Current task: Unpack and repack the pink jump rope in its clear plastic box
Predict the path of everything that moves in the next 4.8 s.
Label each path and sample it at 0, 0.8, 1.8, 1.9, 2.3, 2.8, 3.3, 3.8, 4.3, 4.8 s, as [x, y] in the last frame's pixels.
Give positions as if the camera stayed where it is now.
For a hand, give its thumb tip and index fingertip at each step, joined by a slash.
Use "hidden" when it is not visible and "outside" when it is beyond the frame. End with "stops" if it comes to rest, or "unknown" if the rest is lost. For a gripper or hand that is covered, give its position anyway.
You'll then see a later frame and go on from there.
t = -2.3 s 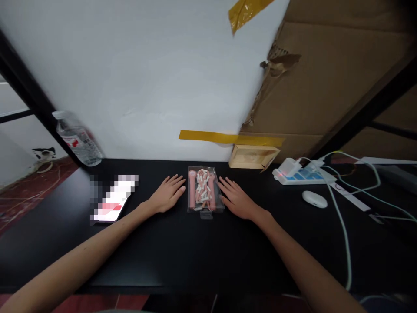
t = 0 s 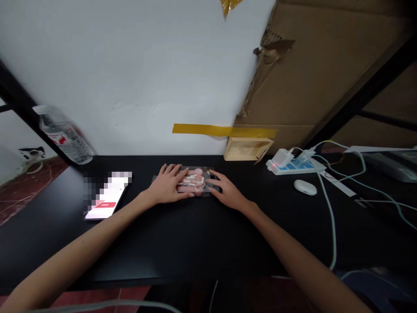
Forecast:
clear plastic box: [187, 181] [191, 184] [185, 178] [184, 177] [181, 171] [179, 164] [183, 159] [191, 160] stops
pink beaded jump rope: [190, 181] [198, 185] [205, 180] [206, 180] [220, 177] [225, 175] [220, 187] [195, 186] stops
left hand: [193, 195]/[189, 170] [196, 199]/[192, 171] [189, 192]/[185, 166] [189, 191]/[184, 165] [182, 180]/[179, 167] [170, 171]/[173, 162] [168, 167]/[171, 162] [185, 179]/[189, 171] [193, 194]/[193, 173] [192, 195]/[191, 178]
right hand: [209, 188]/[203, 181] [217, 184]/[212, 184] [214, 193]/[210, 172] [214, 192]/[210, 173] [231, 190]/[224, 170] [227, 187]/[222, 168] [227, 200]/[217, 179] [195, 199]/[190, 175] [203, 197]/[202, 172] [200, 199]/[200, 172]

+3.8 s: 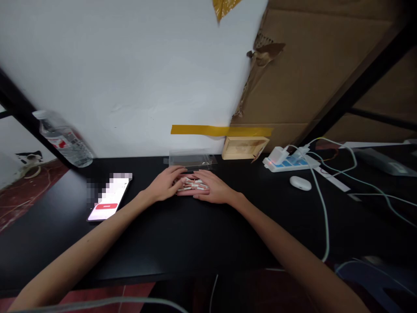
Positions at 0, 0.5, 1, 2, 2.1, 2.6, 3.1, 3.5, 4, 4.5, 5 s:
pink beaded jump rope: [195, 185] [198, 184] [197, 185] [196, 183] [196, 183] [190, 177] [192, 185] stops
left hand: [184, 179]/[188, 171] [193, 193]/[192, 173] [192, 194]/[190, 178] [196, 193]/[194, 173] [196, 192]/[193, 174] [201, 185]/[201, 178] [199, 193]/[206, 187] [187, 180]/[206, 184] [195, 185]/[207, 187] [194, 184]/[211, 188] [192, 183]/[212, 186]
right hand: [195, 198]/[189, 175] [203, 196]/[201, 171] [200, 198]/[199, 172] [200, 193]/[196, 170] [200, 190]/[197, 168] [209, 169]/[201, 154] [190, 163]/[175, 156] [189, 158]/[178, 156] [195, 152]/[175, 165] [192, 154]/[175, 165] [192, 155]/[173, 164]

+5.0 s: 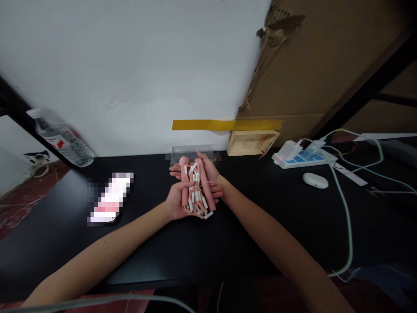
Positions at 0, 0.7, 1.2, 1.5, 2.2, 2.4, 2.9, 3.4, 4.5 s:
pink beaded jump rope: [196, 188] [197, 190] [197, 190] [198, 190] [180, 169] [192, 166] [204, 182] stops
left hand: [195, 182]/[217, 185] [195, 184]/[218, 187] [194, 183]/[219, 188] [195, 182]/[219, 188] [189, 174]/[196, 167] [196, 178]/[194, 170] [210, 195]/[207, 175] [201, 205]/[199, 176] [184, 171]/[184, 157]
right hand: [195, 152]/[175, 162] [199, 148]/[177, 164] [201, 147]/[178, 162] [202, 147]/[179, 162] [212, 141]/[201, 139] [228, 158]/[221, 147] [217, 180]/[213, 162] [206, 188]/[202, 171] [208, 197]/[202, 178]

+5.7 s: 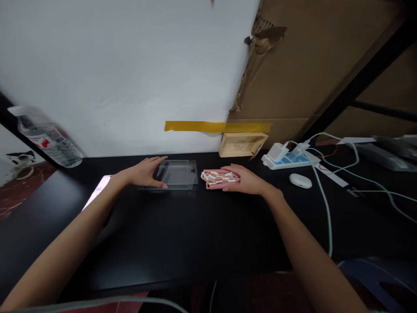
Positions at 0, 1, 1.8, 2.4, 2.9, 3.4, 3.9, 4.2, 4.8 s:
clear plastic box: [169, 175] [174, 177] [183, 178] [186, 180] stops
pink beaded jump rope: [220, 179] [213, 182] [212, 177] [205, 179] [206, 179] [202, 179] [202, 179] [196, 179] [194, 182]
left hand: [167, 186]/[169, 155] [175, 192]/[178, 163] [184, 193]/[182, 164] [189, 195]/[185, 166] [190, 196]/[185, 166] [190, 195]/[184, 166] [190, 195]/[185, 167] [190, 195]/[186, 167] [191, 197]/[188, 169]
right hand: [224, 189]/[219, 169] [217, 192]/[213, 171] [215, 177]/[212, 168] [215, 172]/[211, 165] [224, 192]/[219, 166] [217, 187]/[213, 166] [221, 194]/[217, 167] [214, 191]/[211, 167] [212, 196]/[207, 170]

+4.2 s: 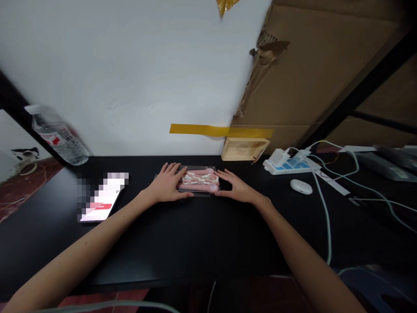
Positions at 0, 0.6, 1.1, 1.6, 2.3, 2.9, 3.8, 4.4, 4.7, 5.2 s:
pink beaded jump rope: [199, 181] [197, 183] [194, 184] [192, 185] [189, 181] [189, 181] [189, 178] [189, 182] [190, 181] [191, 178]
left hand: [193, 196]/[189, 168] [194, 198]/[191, 170] [197, 201]/[193, 172] [197, 201]/[193, 172] [194, 196]/[188, 169] [194, 196]/[188, 169] [194, 191]/[187, 164] [195, 196]/[189, 170] [194, 196]/[192, 169] [188, 187]/[194, 168]
right hand: [216, 194]/[213, 170] [213, 198]/[210, 173] [208, 200]/[207, 176] [219, 181]/[213, 174] [220, 199]/[216, 175] [217, 183]/[219, 170] [216, 181]/[213, 175] [206, 194]/[205, 175] [204, 195]/[204, 175] [215, 179]/[212, 172]

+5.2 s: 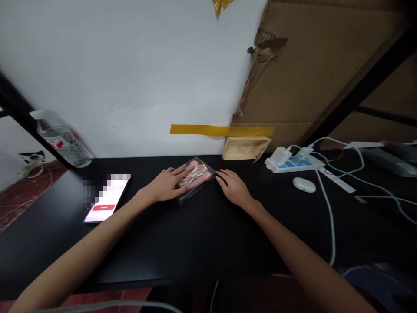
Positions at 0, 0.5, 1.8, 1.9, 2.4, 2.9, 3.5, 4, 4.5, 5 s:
clear plastic box: [192, 180] [200, 181] [201, 181] [201, 181] [201, 181] [201, 181] [201, 181] [201, 181] [195, 183] [190, 182]
left hand: [190, 187]/[195, 168] [189, 183]/[187, 167] [185, 190]/[186, 174] [185, 190]/[185, 174] [183, 188]/[184, 174] [182, 188]/[185, 174] [183, 188]/[185, 174] [181, 186]/[185, 174] [183, 187]/[186, 175] [170, 168]/[174, 167]
right hand: [216, 178]/[214, 172] [214, 182]/[211, 169] [217, 193]/[214, 173] [217, 193]/[214, 173] [217, 194]/[213, 175] [216, 191]/[212, 173] [216, 191]/[212, 174] [216, 188]/[213, 174] [212, 192]/[217, 165] [214, 187]/[210, 177]

